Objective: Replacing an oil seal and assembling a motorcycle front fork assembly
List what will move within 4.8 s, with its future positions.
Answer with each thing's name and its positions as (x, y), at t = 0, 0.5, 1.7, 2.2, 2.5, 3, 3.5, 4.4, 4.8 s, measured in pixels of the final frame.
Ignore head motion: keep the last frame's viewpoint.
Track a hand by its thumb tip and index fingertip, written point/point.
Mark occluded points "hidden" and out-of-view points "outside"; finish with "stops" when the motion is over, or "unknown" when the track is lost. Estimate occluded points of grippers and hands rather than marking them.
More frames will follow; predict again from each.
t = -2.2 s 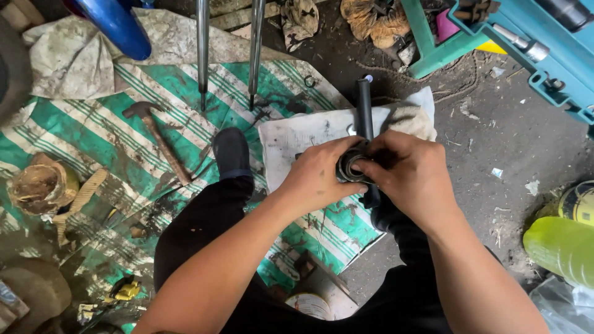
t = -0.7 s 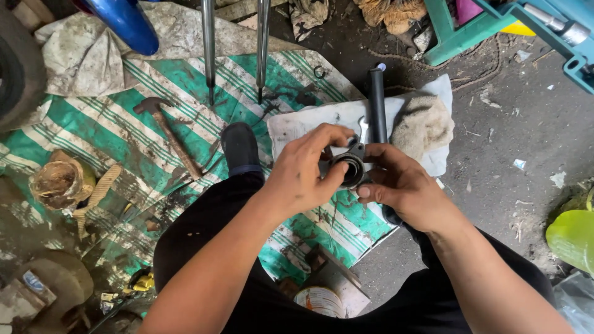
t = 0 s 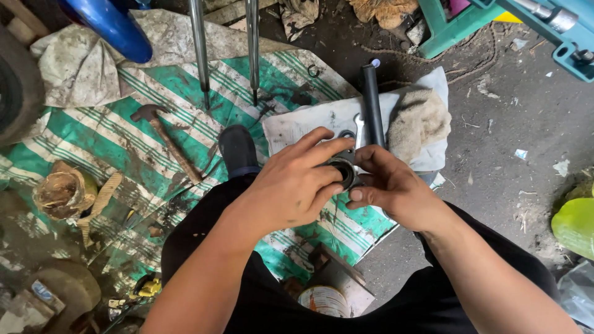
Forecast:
black rubber oil seal: (342, 173) (340, 177) (338, 181) (338, 172) (339, 171) (339, 174) (342, 177) (350, 182) (352, 181)
left hand: (337, 186)/(333, 183) (334, 192)/(331, 190) (338, 190)/(328, 194) (336, 180)/(333, 180) (337, 182)/(332, 180) (324, 161)/(339, 127) (351, 203)/(361, 134) (345, 208)/(361, 153) (347, 205)/(362, 151)
right hand: (356, 195)/(351, 165) (356, 201)/(351, 167) (352, 205)/(347, 170) (347, 193)/(344, 163) (347, 194)/(345, 163) (355, 190)/(351, 161) (354, 194)/(349, 160) (366, 201)/(354, 191) (366, 191)/(356, 186)

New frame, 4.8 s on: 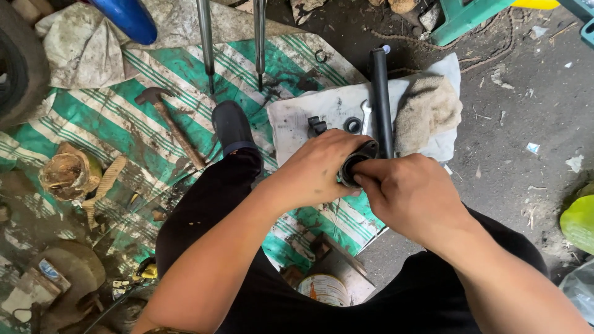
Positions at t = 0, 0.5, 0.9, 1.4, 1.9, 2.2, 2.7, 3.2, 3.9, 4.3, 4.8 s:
fork outer tube with metal flange: (356, 168) (350, 156) (354, 153) (354, 154) (352, 153) (350, 155) (345, 154) (345, 157) (346, 158) (349, 153) (356, 157)
black rubber oil seal: (356, 171) (349, 156) (353, 153) (352, 156) (350, 154) (348, 157) (343, 155) (343, 159) (344, 160) (348, 154) (356, 159)
left hand: (351, 196)/(368, 140) (349, 183)/(354, 132) (347, 164)/(354, 126) (341, 161)/(354, 133) (344, 167)/(346, 133) (359, 178)/(339, 166) (346, 166)/(342, 163) (341, 167)/(340, 165) (342, 167)/(335, 175) (336, 192)/(355, 116) (343, 179)/(357, 131)
right hand: (371, 182)/(360, 176) (392, 166)/(382, 141) (376, 182)/(366, 159) (374, 182)/(369, 158) (375, 180)/(372, 164) (370, 183)/(369, 167) (364, 184)/(365, 171) (361, 188)/(361, 174) (365, 187)/(364, 175) (373, 180)/(370, 169) (368, 205)/(359, 161)

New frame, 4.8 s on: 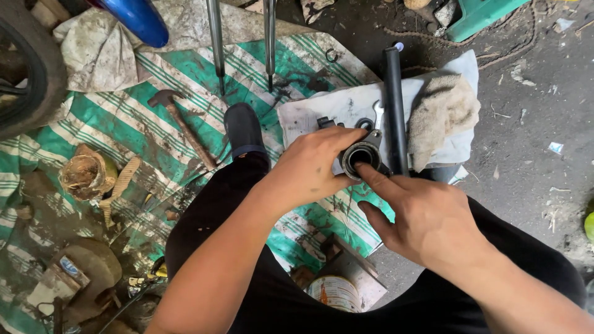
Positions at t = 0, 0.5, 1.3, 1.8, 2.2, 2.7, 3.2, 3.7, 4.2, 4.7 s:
fork outer tube with metal flange: (361, 159) (359, 166) (370, 168) (363, 163) (355, 149) (349, 142) (344, 133) (346, 133) (360, 143) (365, 148)
black rubber oil seal: (360, 161) (358, 167) (367, 171) (420, 143) (429, 123) (414, 132) (410, 133) (414, 134) (374, 145) (370, 149)
left hand: (348, 180)/(362, 132) (337, 186)/(362, 140) (345, 188)/(370, 146) (352, 181)/(366, 138) (347, 171)/(358, 123) (339, 166)/(349, 114) (349, 161)/(343, 109) (352, 162)/(346, 109) (366, 170)/(365, 119) (370, 175)/(372, 128)
right hand: (373, 207)/(363, 163) (364, 225)/(354, 174) (365, 205)/(370, 169) (442, 172)/(428, 153) (446, 139)/(432, 126) (445, 130)/(417, 134) (436, 136)/(415, 136) (433, 139)/(425, 128) (376, 166)/(386, 136) (375, 166)/(371, 152)

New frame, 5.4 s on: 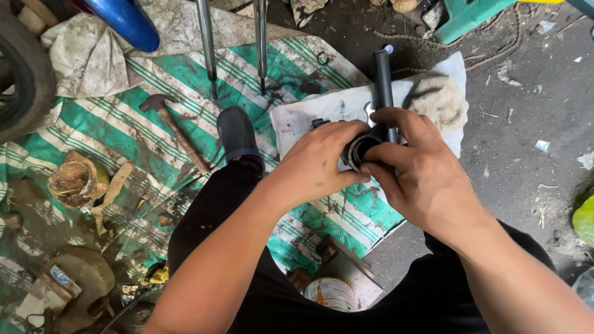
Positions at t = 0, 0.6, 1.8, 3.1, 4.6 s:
fork outer tube with metal flange: (365, 151) (359, 139) (339, 134) (331, 144) (362, 176)
black rubber oil seal: (368, 151) (357, 139) (336, 134) (328, 144) (360, 178)
left hand: (363, 181)/(368, 131) (353, 170)/(359, 116) (312, 129)/(340, 107) (323, 144)/(327, 127) (355, 179)/(358, 156)
right hand: (375, 172)/(367, 161) (413, 131)/(408, 107) (362, 164)/(352, 127) (354, 175)/(354, 162) (382, 203)/(381, 190)

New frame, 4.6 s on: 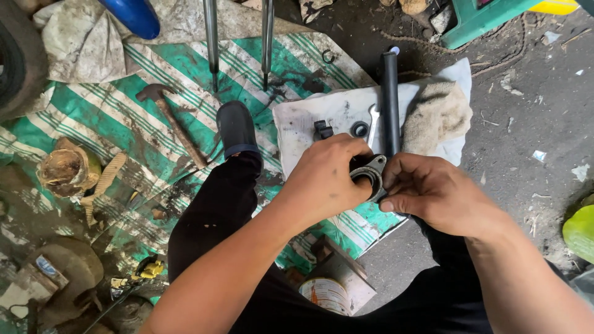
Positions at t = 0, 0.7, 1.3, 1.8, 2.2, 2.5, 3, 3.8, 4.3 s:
fork outer tube with metal flange: (368, 181) (362, 179) (347, 171) (346, 167) (342, 168) (341, 166) (351, 156) (333, 176) (341, 177)
black rubber oil seal: (366, 183) (359, 181) (344, 173) (342, 168) (339, 168) (338, 167) (343, 157) (358, 135) (379, 130)
left hand: (362, 183)/(365, 161) (353, 178)/(359, 162) (334, 167)/(349, 152) (335, 165)/(352, 149) (330, 164)/(344, 144) (334, 163)/(347, 148) (330, 149)/(352, 135) (360, 132)/(357, 159) (363, 129)/(363, 160)
right hand: (387, 208)/(386, 195) (379, 208)/(378, 195) (359, 205)/(365, 186) (354, 197)/(359, 180) (354, 197)/(358, 183) (353, 200)/(356, 177) (360, 188)/(362, 169) (379, 169)/(386, 122) (371, 154)/(383, 112)

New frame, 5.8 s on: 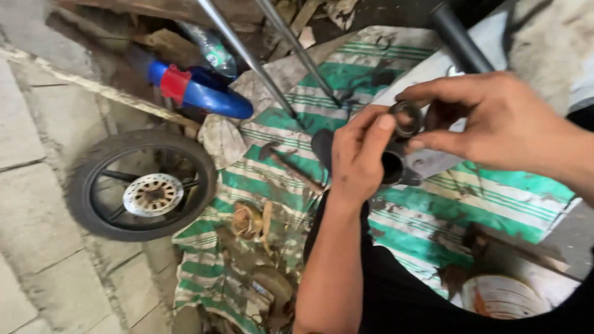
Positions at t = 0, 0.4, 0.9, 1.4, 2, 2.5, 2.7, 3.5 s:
fork outer tube with metal flange: (393, 167) (400, 178) (363, 188) (366, 190) (352, 161) (358, 187) (357, 188) (372, 167)
black rubber oil seal: (406, 119) (426, 127) (392, 135) (403, 137) (454, 145) hidden hidden hidden
black rubber oil seal: (415, 143) (415, 143) (415, 143) (415, 143) (415, 143) (417, 132) (418, 133) (289, 206)
left hand: (386, 122)/(399, 116) (404, 128)/(420, 129) (373, 138)/(383, 149) (366, 136)/(390, 157) (393, 172)/(372, 128) (379, 218)/(382, 155) (380, 215)/(381, 153) (398, 202)/(389, 134)
right hand: (423, 148)/(407, 100) (436, 163)/(430, 105) (409, 166)/(407, 109) (432, 148)/(422, 115) (449, 153)/(448, 145) (445, 139)/(454, 112) (445, 139)/(456, 113) (456, 122)/(435, 78)

